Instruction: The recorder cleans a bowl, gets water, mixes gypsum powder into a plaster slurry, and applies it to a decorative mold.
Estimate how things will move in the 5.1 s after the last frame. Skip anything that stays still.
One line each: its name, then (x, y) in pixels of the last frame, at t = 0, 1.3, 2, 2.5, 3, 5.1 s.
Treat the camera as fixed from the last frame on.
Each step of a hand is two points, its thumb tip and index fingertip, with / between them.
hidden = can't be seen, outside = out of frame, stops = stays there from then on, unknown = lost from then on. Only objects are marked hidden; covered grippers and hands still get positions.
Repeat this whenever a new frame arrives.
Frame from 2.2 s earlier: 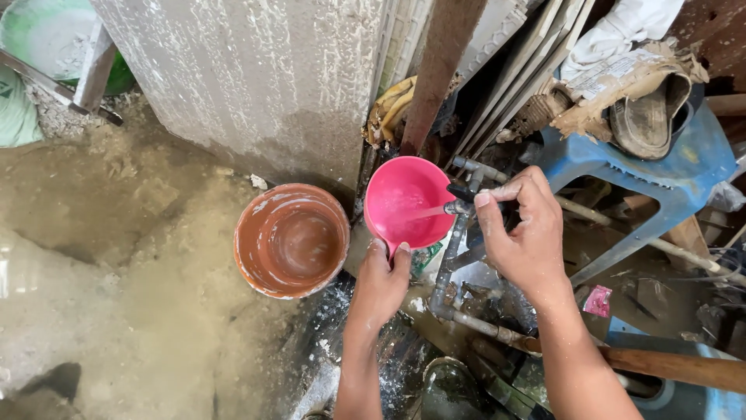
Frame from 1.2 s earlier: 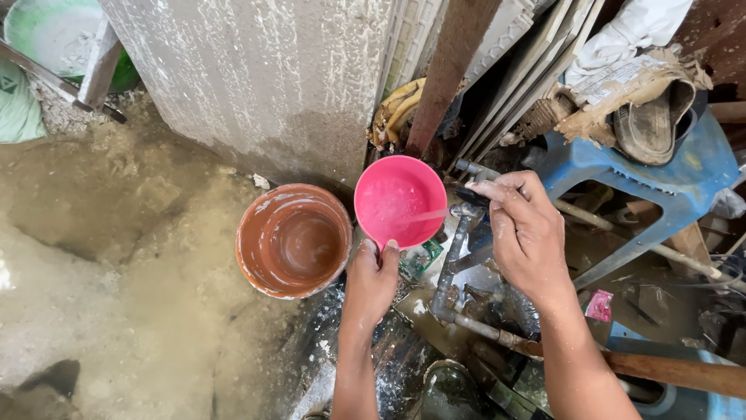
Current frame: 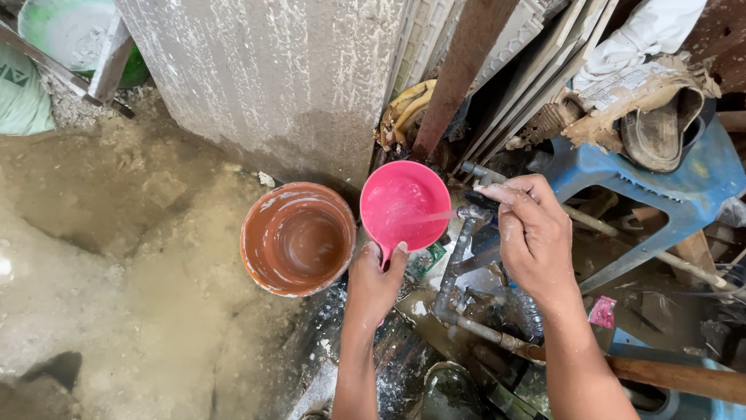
pink plastic water dipper: (404, 208) (317, 222) (221, 269) (219, 267) (274, 244) hidden
black tap handle: (483, 201) (516, 226) stops
left hand: (401, 245)/(395, 250) (335, 267)/(328, 278) (262, 300)/(248, 308) (264, 294)/(253, 299) (306, 277)/(300, 289) (258, 197)/(236, 186)
right hand: (510, 209)/(488, 189) (538, 302)/(535, 306) (349, 272)/(344, 269) (361, 265)/(354, 264) (387, 263)/(378, 262) (360, 241)/(368, 227)

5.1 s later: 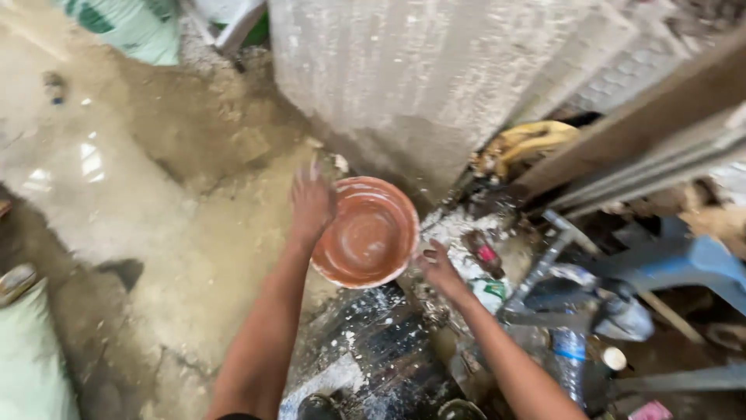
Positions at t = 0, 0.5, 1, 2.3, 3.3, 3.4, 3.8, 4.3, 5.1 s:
orange plaster-stained mixing bowl: (365, 232) (313, 216) hidden hidden hidden hidden hidden hidden hidden
left hand: (338, 182)/(323, 166) (298, 213)/(300, 217) outside unknown
right hand: (417, 253)/(427, 241) (408, 224)/(412, 223) (383, 156)/(374, 142) unknown

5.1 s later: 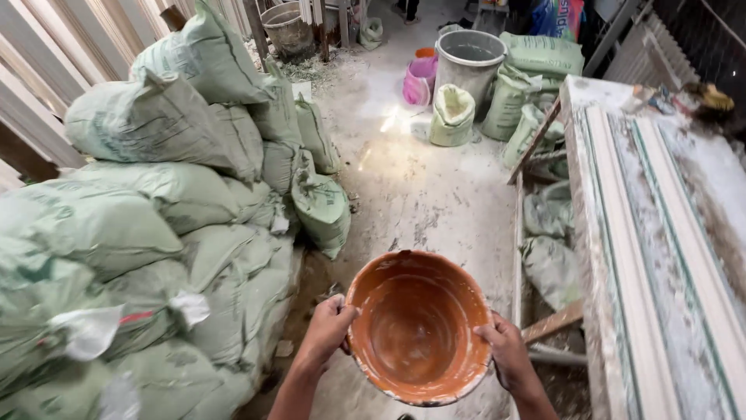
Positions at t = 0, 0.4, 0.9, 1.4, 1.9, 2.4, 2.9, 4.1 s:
orange plaster-stained mixing bowl: (418, 328) (441, 193) (459, 95) (469, 57) (452, 31) (457, 32) (499, 52) (455, 125)
left hand: (358, 308)/(355, 317) (391, 194)/(389, 200) (422, 102)/(423, 106) (439, 63)/(441, 67) (426, 42)/(428, 45) (434, 32)/(434, 37) (475, 48)/(475, 54) (444, 112)/(443, 116)
right hand: (480, 328)/(471, 314) (484, 213)/(476, 212) (491, 129)/(487, 131) (494, 89)/(490, 88) (479, 61)/(475, 61) (483, 65)/(481, 66) (521, 79)/(519, 81) (470, 139)/(468, 144)

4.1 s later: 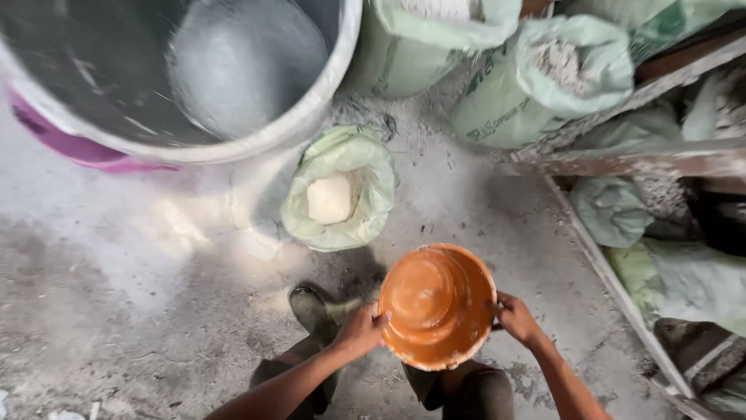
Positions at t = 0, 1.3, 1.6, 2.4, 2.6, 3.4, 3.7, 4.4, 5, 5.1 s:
orange plaster-stained mixing bowl: (437, 306) (406, 195) (372, 247) stops
small open green gypsum sack with rolled rim: (339, 190) (339, 190) (332, 195) (350, 168) (344, 176) (341, 192) (341, 187) (338, 181) (330, 181) (329, 181)
right hand: (490, 303)/(483, 296) (435, 158)/(446, 153) (382, 179)/(387, 169) (396, 160)/(404, 140) (365, 182)/(364, 151) (326, 162)/(325, 146) (337, 183)/(337, 176) (316, 215)/(309, 213) (318, 198)/(315, 190) (317, 198)/(314, 189)

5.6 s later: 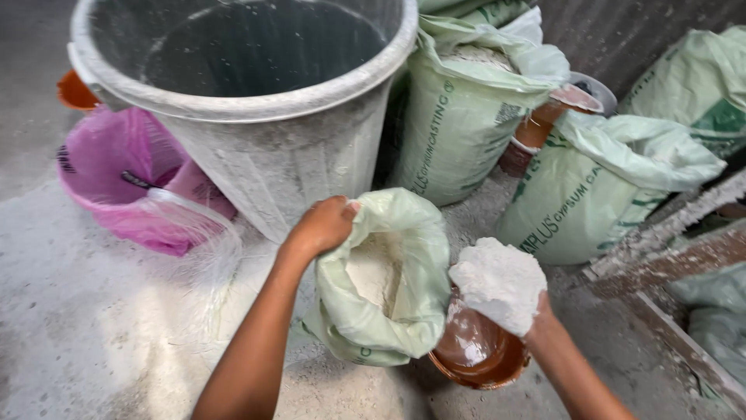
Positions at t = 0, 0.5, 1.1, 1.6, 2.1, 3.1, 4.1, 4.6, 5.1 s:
small open green gypsum sack with rolled rim: (381, 276) (374, 273) (393, 285) (391, 277) (393, 271) (381, 279) (367, 267) (378, 264) (386, 273)
left hand: (357, 204)/(349, 206) (345, 205)/(330, 212) (351, 254)/(338, 208) (328, 246)/(330, 211) (331, 240)/(330, 209) (332, 235)/(329, 209) (322, 222)/(310, 200) (338, 230)/(320, 199) (349, 236)/(334, 210)
right hand: (462, 294)/(461, 279) (497, 313)/(489, 304) (405, 269)/(403, 255) (392, 283)/(401, 275) (375, 266)/(380, 271) (373, 282)/(362, 277) (487, 297)/(469, 295) (486, 290)/(488, 287) (386, 272)/(382, 250)

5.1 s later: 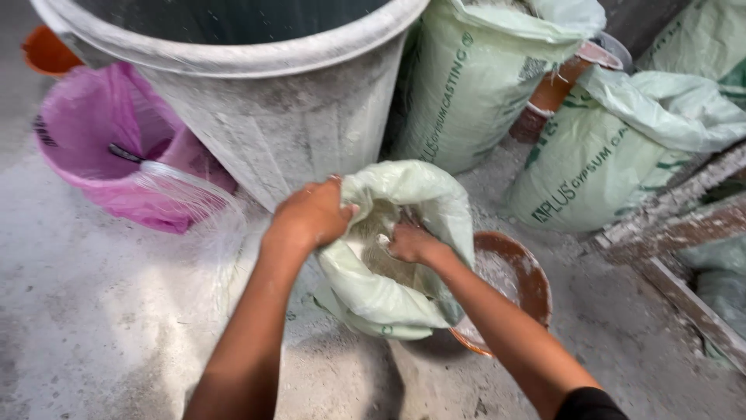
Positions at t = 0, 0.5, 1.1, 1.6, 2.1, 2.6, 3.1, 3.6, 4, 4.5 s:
small open green gypsum sack with rolled rim: (393, 249) (397, 254) (384, 252) (384, 253) (385, 252) (387, 256) (387, 255) (383, 243) stops
left hand: (353, 211)/(335, 183) (358, 213)/(344, 193) (354, 210)/(336, 187) (357, 208)/(340, 184) (359, 207)/(340, 181) (363, 212)/(344, 187) (366, 216)/(349, 191) (361, 205)/(342, 181) (357, 204)/(335, 181) (355, 205)/(334, 178)
right hand: (388, 247)/(383, 224) (384, 281)/(377, 277) (413, 272)/(405, 277) (493, 271)/(483, 271) (499, 265)/(495, 258) (375, 247)/(374, 228) (366, 276)/(371, 276) (394, 270)/(384, 277) (463, 263)/(451, 266) (501, 262)/(493, 258)

